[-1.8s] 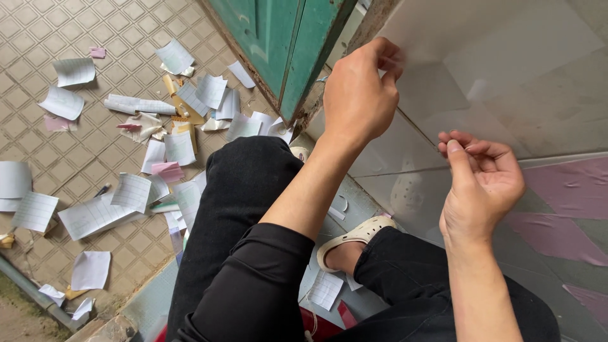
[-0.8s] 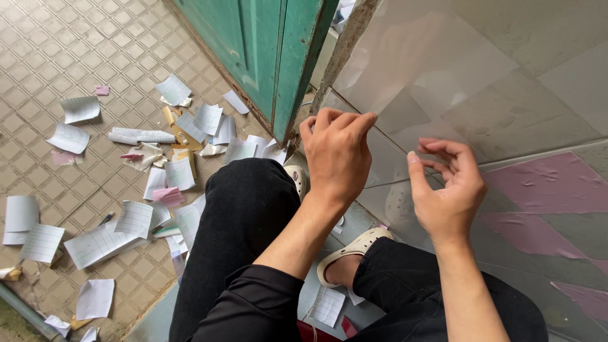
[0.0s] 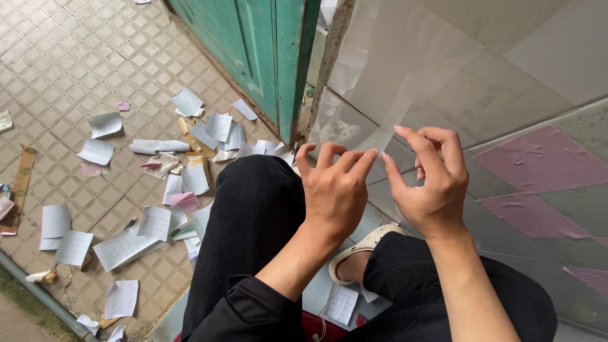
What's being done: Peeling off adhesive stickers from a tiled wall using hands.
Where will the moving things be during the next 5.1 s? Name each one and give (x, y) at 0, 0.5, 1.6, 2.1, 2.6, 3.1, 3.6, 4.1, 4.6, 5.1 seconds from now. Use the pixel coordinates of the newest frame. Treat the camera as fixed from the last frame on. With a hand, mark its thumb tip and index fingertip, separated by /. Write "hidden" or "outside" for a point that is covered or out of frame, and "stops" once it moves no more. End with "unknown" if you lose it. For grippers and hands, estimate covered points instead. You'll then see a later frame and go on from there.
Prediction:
translucent adhesive film sheet: (399, 71) (402, 81) (412, 75) (410, 72) (408, 74) (408, 72) (405, 70) (407, 68) (398, 62) (401, 64)
left hand: (353, 165)/(372, 155) (377, 153)/(370, 135) (352, 100)/(358, 97) (351, 102)/(361, 96) (353, 97)/(363, 92) (350, 98)/(362, 91) (348, 97)/(363, 91) (346, 100)/(363, 100) (328, 116)/(332, 104) (390, 92)/(355, 101)
right hand: (391, 151)/(401, 129) (391, 159)/(395, 157) (405, 119)/(406, 122) (407, 117)/(407, 119) stops

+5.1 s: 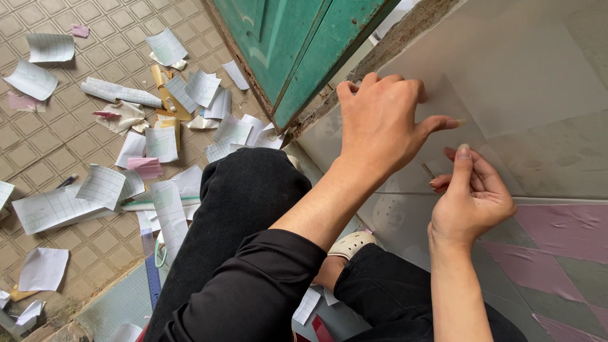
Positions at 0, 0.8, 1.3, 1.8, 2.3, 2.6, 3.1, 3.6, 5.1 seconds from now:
translucent adhesive film sheet: (480, 90) (483, 90) (498, 76) (510, 71) (510, 84) (514, 85) (499, 88) (502, 90) (506, 87)
left hand: (461, 121)/(410, 117) (492, 140)/(415, 98) (489, 132)/(418, 102) (487, 131)/(416, 98) (479, 99)/(428, 86) (482, 87)/(433, 82) (459, 84)/(412, 81) (477, 126)/(414, 121) (384, 87)/(381, 89)
right hand: (465, 148)/(457, 151) (467, 149)/(453, 152) (466, 152)/(459, 150) (469, 149)/(458, 151) (464, 148)/(464, 148) (466, 149)/(466, 148) (469, 154)/(462, 160) (473, 157)/(463, 170) (437, 175)/(450, 159)

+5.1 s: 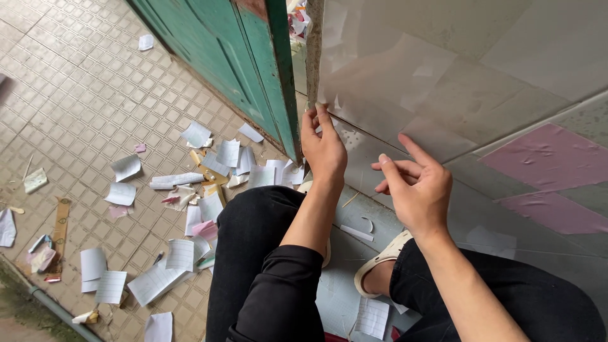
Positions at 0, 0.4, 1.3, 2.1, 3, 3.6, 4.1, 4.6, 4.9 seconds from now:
translucent adhesive film sheet: (413, 62) (414, 67) (411, 71) (412, 72) (399, 76) (400, 75) (413, 53) (414, 54) (419, 50)
left hand: (318, 106)/(324, 106) (329, 112)/(333, 112) (339, 117)/(343, 127) (368, 130)/(374, 142) (363, 135)/(368, 139) (367, 136)/(368, 146) (370, 144)/(372, 150) (374, 145)/(377, 154) (375, 145)/(378, 155)
right hand: (386, 158)/(401, 139) (385, 162)/(402, 143) (361, 163)/(383, 142) (382, 140)/(376, 143) (388, 133)/(384, 149) (388, 138)/(385, 127) (391, 140)/(383, 128) (391, 135)/(381, 123) (393, 125)/(374, 120)

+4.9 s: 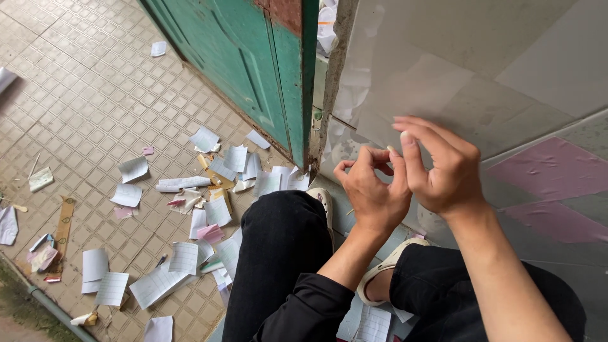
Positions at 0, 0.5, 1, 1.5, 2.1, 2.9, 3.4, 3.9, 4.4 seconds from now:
translucent adhesive film sheet: (437, 66) (440, 60) (433, 75) (427, 74) (438, 83) (492, 81) (487, 79) stops
left hand: (392, 151)/(394, 161) (379, 168)/(378, 173) (376, 171)/(373, 176) (411, 211)/(407, 218) (381, 187)/(372, 184) (387, 164)/(374, 117) (381, 172)/(365, 120) (387, 171)/(371, 119) (386, 185)/(375, 133)
right hand: (412, 133)/(394, 128) (348, 191)/(332, 125) (345, 193)/(329, 136) (339, 194)/(327, 150) (400, 203)/(395, 168) (410, 250)/(411, 222) (416, 245)/(415, 220) (415, 242)/(412, 216) (411, 236)/(410, 213)

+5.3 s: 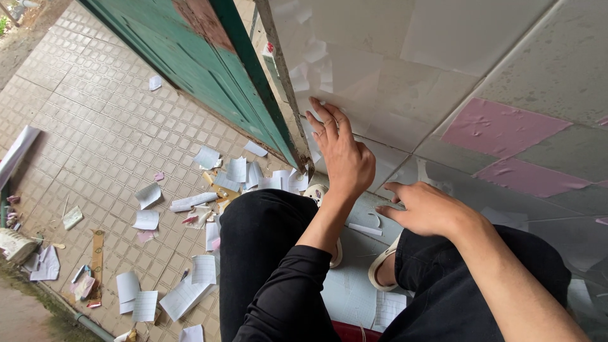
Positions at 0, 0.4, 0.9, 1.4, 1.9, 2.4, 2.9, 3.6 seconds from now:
translucent adhesive film sheet: (385, 57) (399, 34) stops
left hand: (357, 153)/(331, 103) (360, 152)/(335, 101) (355, 164)/(329, 121) (354, 160)/(332, 117) (353, 150)/(330, 112) (356, 157)/(344, 113) (376, 172)/(376, 123) (397, 218)/(393, 193)
right hand: (378, 208)/(387, 190) (378, 207)/(388, 190) (379, 206)/(389, 188) (384, 204)/(394, 186) (383, 199)/(394, 184) (382, 187)/(394, 167) (433, 133)/(426, 138) outside

